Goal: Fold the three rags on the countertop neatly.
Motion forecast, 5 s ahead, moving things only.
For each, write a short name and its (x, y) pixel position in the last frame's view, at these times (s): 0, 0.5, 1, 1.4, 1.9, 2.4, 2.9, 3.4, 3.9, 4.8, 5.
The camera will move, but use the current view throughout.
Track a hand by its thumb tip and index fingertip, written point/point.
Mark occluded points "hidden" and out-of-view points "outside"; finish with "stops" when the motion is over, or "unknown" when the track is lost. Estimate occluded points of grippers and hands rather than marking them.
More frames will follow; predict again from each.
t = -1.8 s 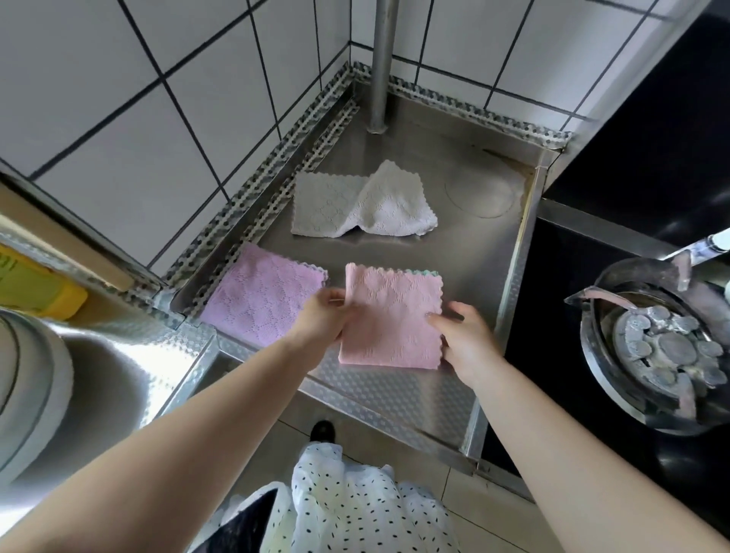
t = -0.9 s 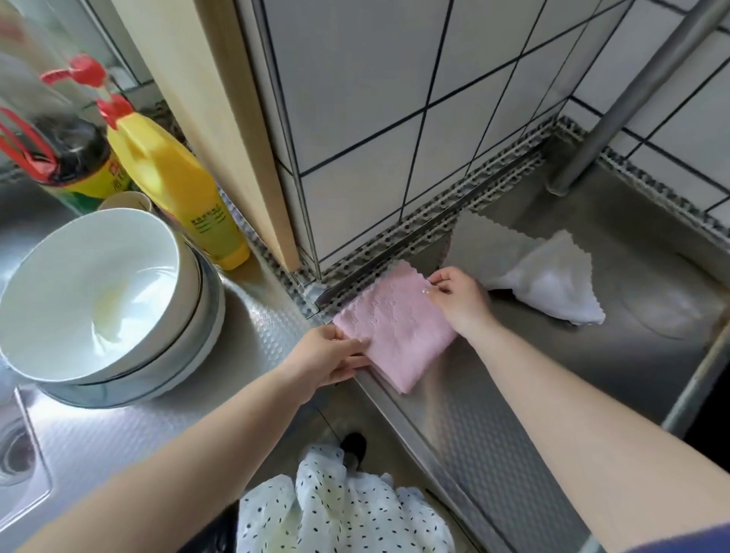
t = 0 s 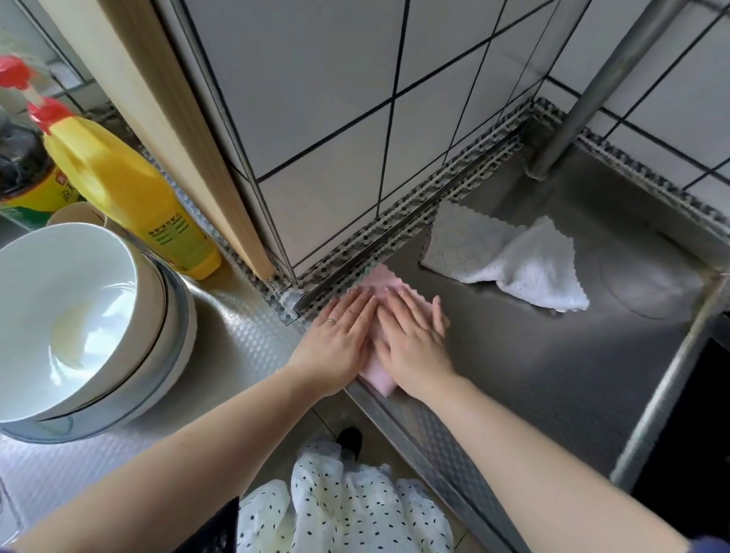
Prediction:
grey rag with purple underside: (505, 257) (505, 257) (504, 254) (525, 253) (527, 262) (613, 281) (682, 240) (641, 329) (547, 421) (544, 385) (542, 383)
left hand: (368, 339)/(365, 306) (398, 314)/(405, 293) (442, 251)/(443, 229) (472, 233)/(486, 231) (501, 238)/(538, 223) (582, 248)/(575, 243) (635, 132)/(630, 116) (513, 304)/(525, 289) (481, 401)/(471, 383) (489, 310)/(485, 293) (514, 311)/(516, 284)
right hand: (374, 335)/(378, 298) (435, 314)/(446, 286) (509, 295)/(508, 277) (503, 252)/(486, 226) (534, 250)/(534, 244) (661, 275)/(675, 275) outside (726, 410)/outside (642, 507)/(646, 508) (645, 396)/(643, 386) (624, 385)/(637, 363)

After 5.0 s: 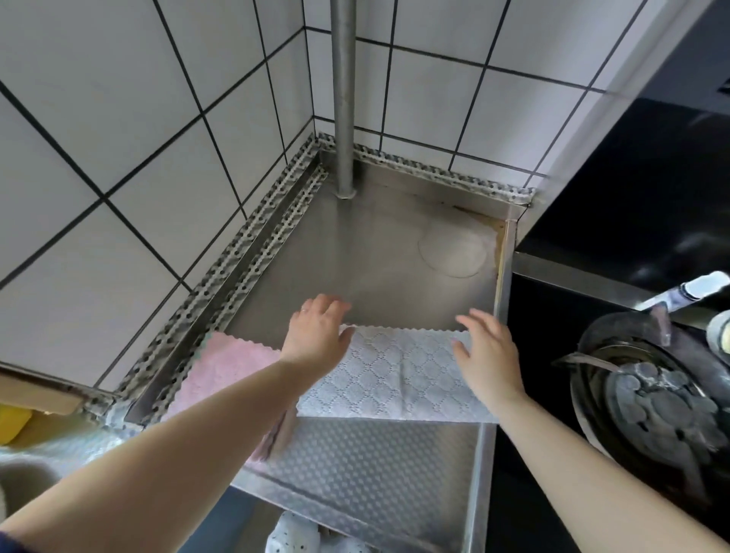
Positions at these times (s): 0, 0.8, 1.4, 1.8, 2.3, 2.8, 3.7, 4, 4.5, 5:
grey rag with purple underside: (399, 374) (399, 374) (391, 386) (402, 431) (393, 474) (393, 477) (396, 403) (395, 400) stops
left hand: (350, 322)/(345, 298) (391, 410)/(386, 379) (363, 428)/(369, 424) (351, 440)/(352, 442) (332, 492)/(357, 463) (340, 543)/(371, 506) (353, 371)/(352, 386) (352, 369)/(351, 379) (379, 418)/(384, 386) (373, 413)/(375, 382)
right hand: (457, 342)/(460, 319) (421, 390)/(423, 366) (418, 357)/(392, 346) (439, 400)/(409, 392) (447, 508)/(421, 487) outside/(416, 540) (438, 368)/(433, 356) (433, 363)/(432, 364) (389, 413)/(389, 383) (401, 408)/(421, 364)

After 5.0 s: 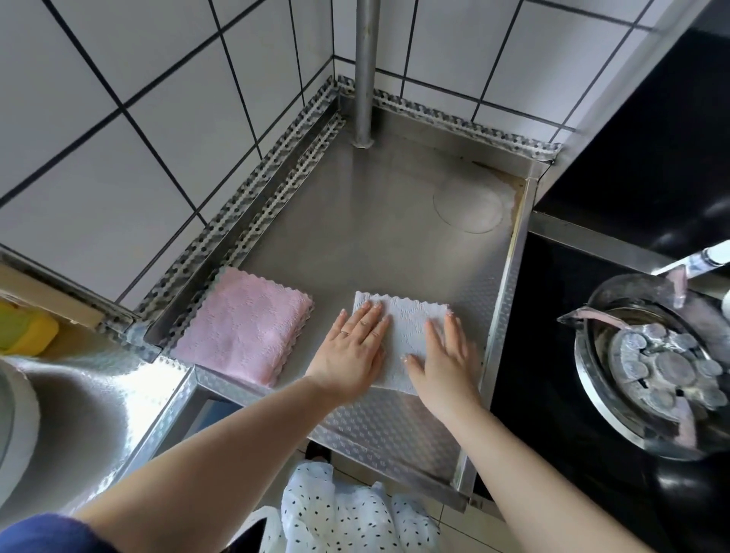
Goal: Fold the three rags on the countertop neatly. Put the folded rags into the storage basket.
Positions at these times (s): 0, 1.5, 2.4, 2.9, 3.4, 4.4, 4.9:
grey rag with purple underside: (399, 342) (247, 320) (245, 326) (252, 320) (355, 350) outside outside
left hand: (379, 352)/(381, 326) (205, 344)/(210, 352) (213, 362)/(221, 372) (221, 347)/(224, 364) (313, 343)/(332, 353) outside outside
right hand: (405, 349)/(428, 311) (259, 268)/(263, 257) (259, 286)/(279, 272) (253, 288)/(283, 284) (383, 348)/(389, 342) outside outside

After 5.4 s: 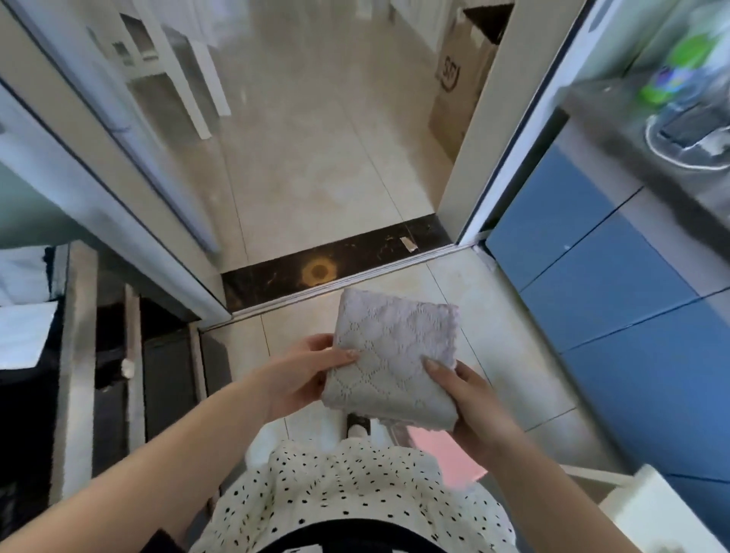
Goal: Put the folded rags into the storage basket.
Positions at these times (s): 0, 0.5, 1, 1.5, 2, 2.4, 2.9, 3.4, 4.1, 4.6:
grey rag with purple underside: (394, 357) (463, 225) (517, 155) (629, 169) outside outside outside outside outside outside
left hand: (361, 356)/(360, 345) (441, 213)/(443, 223) (500, 138)/(508, 152) (615, 147)/(617, 164) outside outside outside outside outside outside
right hand: (423, 363)/(410, 353) (488, 234)/(474, 244) (534, 168)/(522, 186) (645, 176)/(625, 210) outside outside outside outside outside outside

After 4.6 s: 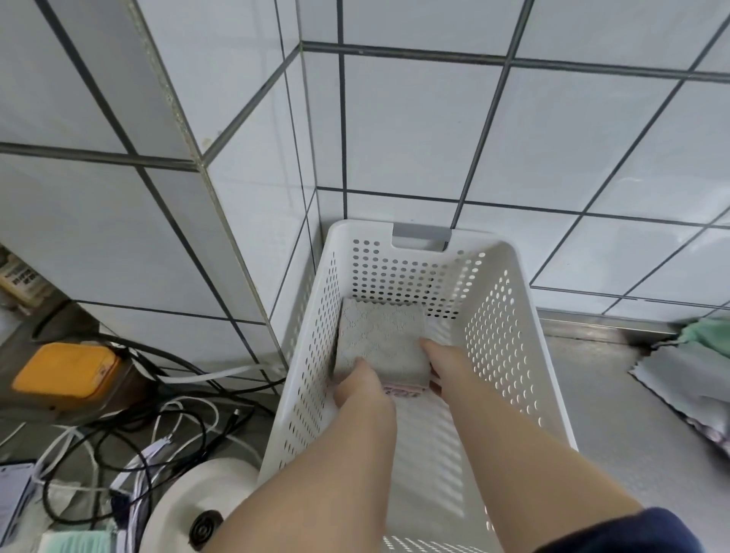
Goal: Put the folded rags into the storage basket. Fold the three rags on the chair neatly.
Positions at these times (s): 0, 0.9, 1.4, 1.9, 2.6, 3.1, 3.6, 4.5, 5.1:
grey rag with purple underside: (383, 341) (394, 355) (394, 355) hidden hidden hidden hidden hidden hidden
left hand: (359, 356)/(354, 379) (373, 348)/(363, 347) (434, 378)/(414, 366) outside unknown
right hand: (416, 337)/(419, 354) (418, 329)/(442, 332) (463, 370)/(496, 350) outside unknown

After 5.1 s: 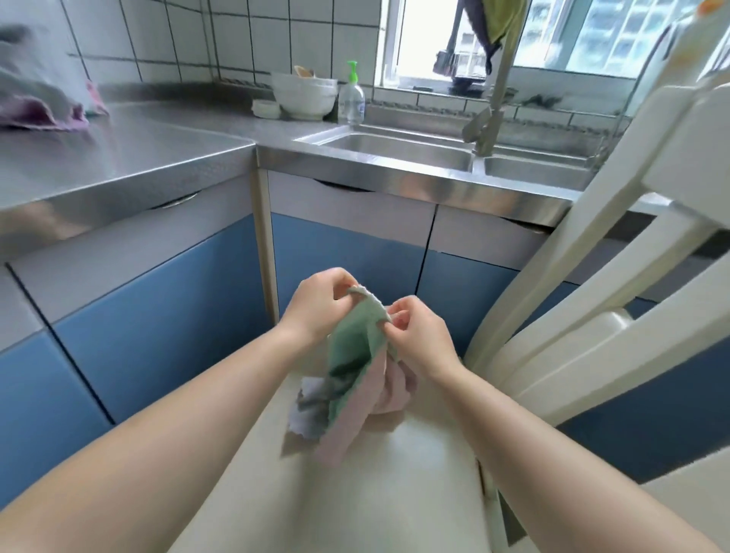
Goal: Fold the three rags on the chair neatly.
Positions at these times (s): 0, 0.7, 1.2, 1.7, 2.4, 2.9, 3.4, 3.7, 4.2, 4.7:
green rag with pink underside: (356, 359) (367, 275) (350, 259) (353, 380) outside (355, 530) (358, 522) (358, 522) (355, 523) outside
left hand: (359, 291)/(359, 293) (352, 170)/(347, 174) (295, 164)/(284, 170) (258, 301)/(254, 314) (246, 532)/(236, 548) (272, 464)/(266, 465) (297, 481)/(288, 447) (350, 521)/(347, 484) outside outside
right hand: (384, 321)/(384, 315) (420, 257)/(425, 242) (460, 229)/(457, 227) (459, 349)/(456, 354) (435, 539)/(445, 551) (433, 474)/(434, 477) (428, 477)/(427, 451) (361, 521)/(357, 481) (396, 523)/(376, 500) outside/(407, 524)

